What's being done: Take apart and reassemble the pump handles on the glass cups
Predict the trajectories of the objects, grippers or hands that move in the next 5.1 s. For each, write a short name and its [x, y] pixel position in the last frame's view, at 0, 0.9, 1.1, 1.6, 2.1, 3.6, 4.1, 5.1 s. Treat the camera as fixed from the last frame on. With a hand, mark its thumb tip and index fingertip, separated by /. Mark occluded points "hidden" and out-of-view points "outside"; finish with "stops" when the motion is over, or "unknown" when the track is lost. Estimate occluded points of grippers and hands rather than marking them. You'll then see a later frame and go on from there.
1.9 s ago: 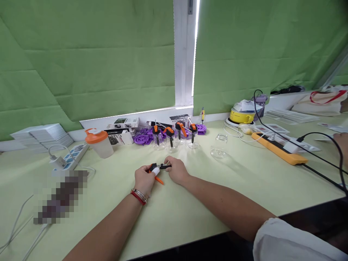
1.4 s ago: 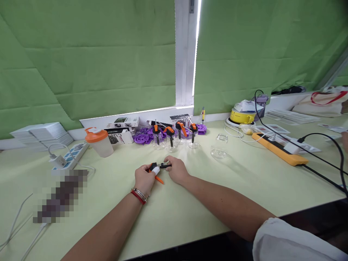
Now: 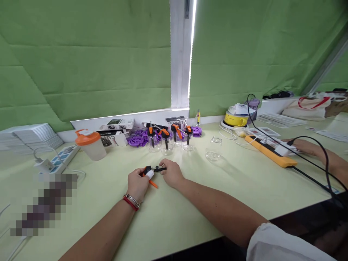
black pump head with spout: [147, 170] [135, 169] [133, 170] [130, 172] stops
orange pump lever: [153, 184] [141, 182] [142, 184] [131, 179] stops
black pump tube: [160, 169] [177, 166] stops
small metal spring: hidden hidden hidden hidden [170, 170] [175, 156] [177, 151] [177, 160]
left hand: [155, 171]/[150, 168] [141, 169]/[134, 167] [141, 171]/[133, 164] [169, 182]/[174, 178] [169, 182]/[172, 177] [168, 184]/[170, 180] [168, 184]/[171, 179] [165, 179]/[160, 171]
right hand: [163, 173]/[159, 167] [177, 170]/[174, 168] [177, 170]/[174, 169] [177, 170]/[175, 168] [178, 165]/[174, 162] [177, 160]/[172, 156] [178, 157]/[175, 152] [179, 165]/[179, 163]

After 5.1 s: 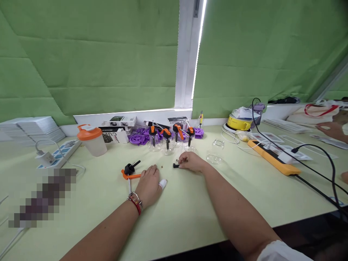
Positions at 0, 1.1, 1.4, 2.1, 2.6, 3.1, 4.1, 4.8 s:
black pump head with spout: [129, 170] [131, 169] [150, 175] [143, 182] [137, 169] [161, 150] [100, 157] [100, 164]
orange pump lever: [130, 177] [136, 184] [141, 177] [136, 179] [131, 176] [129, 167] [128, 177] [128, 177]
clear glass cup: [190, 143] [190, 143] [190, 143] [190, 143] [190, 143] [190, 143] [190, 144] [199, 140]
black pump assembly with orange lever: [191, 131] [191, 131] [191, 131] [191, 131] [191, 131] [191, 131] [191, 132] [206, 129]
left hand: [164, 179]/[160, 170] [135, 172]/[132, 164] [148, 181]/[150, 163] [139, 184]/[145, 178] [142, 176]/[143, 168] [134, 168]/[135, 169] [104, 168]/[103, 169] [106, 174]/[104, 171]
right hand: [179, 166]/[179, 163] [176, 163]/[177, 161] [165, 165]/[161, 164] [161, 164]/[162, 169] [149, 175]/[152, 179] [165, 156]/[167, 163] [188, 140]/[194, 132] [192, 140]/[202, 140]

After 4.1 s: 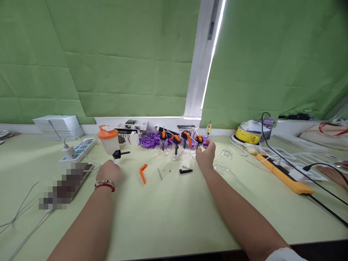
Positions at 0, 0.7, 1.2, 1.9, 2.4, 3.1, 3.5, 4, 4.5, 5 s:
black pump head with spout: [117, 154] [116, 162] stops
clear glass cup: [198, 151] [207, 148] [158, 203] [146, 196] [145, 195] [141, 194] [144, 187] [151, 179] [163, 175] [162, 174]
black pump assembly with orange lever: [200, 140] [215, 138] [155, 173] [148, 169] [148, 169] [146, 169] [142, 166] [139, 165] [146, 170] [145, 170]
left hand: [118, 166]/[117, 167] [120, 171]/[117, 168] [166, 179]/[163, 163] [154, 167]/[158, 165] [154, 168]/[158, 167] [148, 162]/[156, 166] [142, 159]/[148, 162] [141, 159]/[143, 158] [148, 159]/[151, 161] [147, 156]/[148, 166]
right hand: [197, 147]/[204, 140] [201, 147]/[210, 148] [161, 190]/[168, 189] [172, 159]/[172, 165] [171, 162]/[172, 168] [172, 163]/[171, 164] [174, 172]/[171, 174] [171, 167]/[171, 172] [171, 166]/[169, 168] [171, 186]/[163, 163]

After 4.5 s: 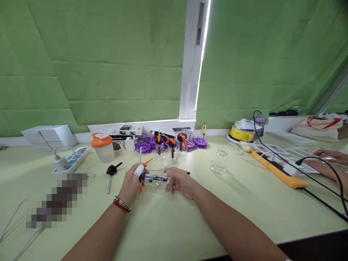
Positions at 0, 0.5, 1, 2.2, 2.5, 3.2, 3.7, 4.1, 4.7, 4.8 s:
clear glass cup: [160, 181] [158, 179] [159, 177] [160, 180] [160, 175] [210, 169] [201, 157] stops
black pump assembly with orange lever: [142, 177] [142, 177] [141, 177] [141, 177] [134, 175] [136, 174] [136, 174] [142, 177] [151, 169] [151, 170]
left hand: [144, 166]/[147, 167] [142, 163]/[144, 173] [142, 163]/[143, 173] [143, 165]/[143, 174] [134, 162]/[133, 170] [137, 165]/[136, 171] [139, 165]/[138, 170] [143, 167]/[145, 174] [152, 174]/[149, 158] [154, 177]/[151, 160]
right hand: [167, 171]/[165, 173] [168, 191]/[159, 169] [162, 193]/[159, 169] [161, 186]/[161, 169] [175, 177]/[159, 172] [209, 179]/[215, 168] [196, 163]/[205, 161] [178, 172]/[178, 161] [168, 174]/[163, 174] [168, 172]/[163, 174]

